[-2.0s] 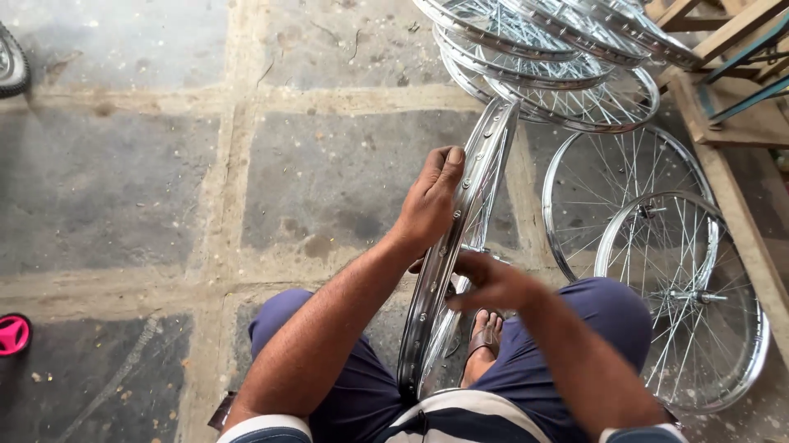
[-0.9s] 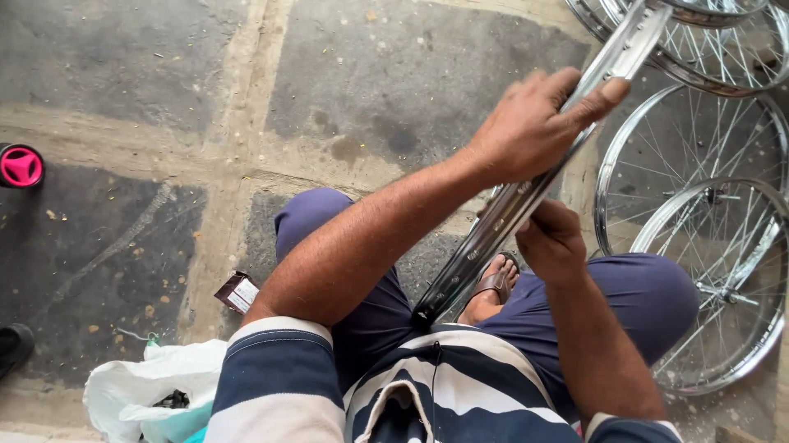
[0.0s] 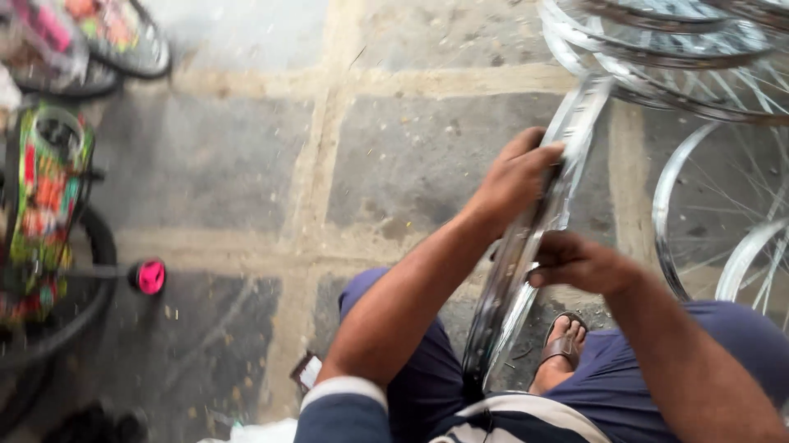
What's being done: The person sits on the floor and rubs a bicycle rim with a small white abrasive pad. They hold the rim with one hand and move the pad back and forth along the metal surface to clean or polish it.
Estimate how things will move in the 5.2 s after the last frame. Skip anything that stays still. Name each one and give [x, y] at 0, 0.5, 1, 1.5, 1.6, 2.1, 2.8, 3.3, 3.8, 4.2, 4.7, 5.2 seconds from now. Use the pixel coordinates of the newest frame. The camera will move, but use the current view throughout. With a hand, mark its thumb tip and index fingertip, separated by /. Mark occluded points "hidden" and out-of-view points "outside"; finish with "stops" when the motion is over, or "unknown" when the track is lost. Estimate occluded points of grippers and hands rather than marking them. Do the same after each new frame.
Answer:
chrome spoked bicycle wheel rim: [528, 234] [519, 230] [517, 229] [522, 221] stops
right hand: [529, 282]/[507, 252] [490, 271]/[482, 252] [506, 278]/[501, 247] [517, 272]/[505, 254] [514, 278]/[499, 256] [511, 271]/[507, 252] [516, 271]/[510, 254] [493, 269]/[516, 261] [488, 268]/[502, 240] [520, 270]/[515, 246] [506, 268]/[514, 254] [490, 260]/[519, 255]

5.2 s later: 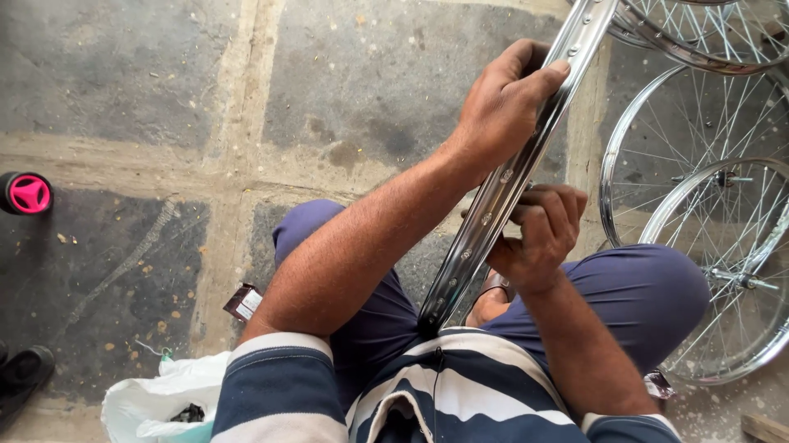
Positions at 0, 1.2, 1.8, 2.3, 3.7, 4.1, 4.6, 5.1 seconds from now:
small white abrasive pad: [512, 230] hidden hidden [508, 215] [516, 224] [518, 208] hidden hidden
left hand: [556, 66]/[559, 71] [556, 59]/[556, 38] [544, 48]/[556, 66] [554, 62]/[562, 72] [552, 45]/[558, 60] [557, 38]/[565, 55] [558, 42]/[566, 56] [562, 37]/[570, 54]
right hand: [477, 208]/[511, 203] [498, 230]/[491, 213] [507, 207]/[496, 188] [513, 223]/[508, 202] [488, 231]/[498, 208] [480, 210]/[483, 177] [476, 208]/[480, 191] [471, 205]/[498, 202]

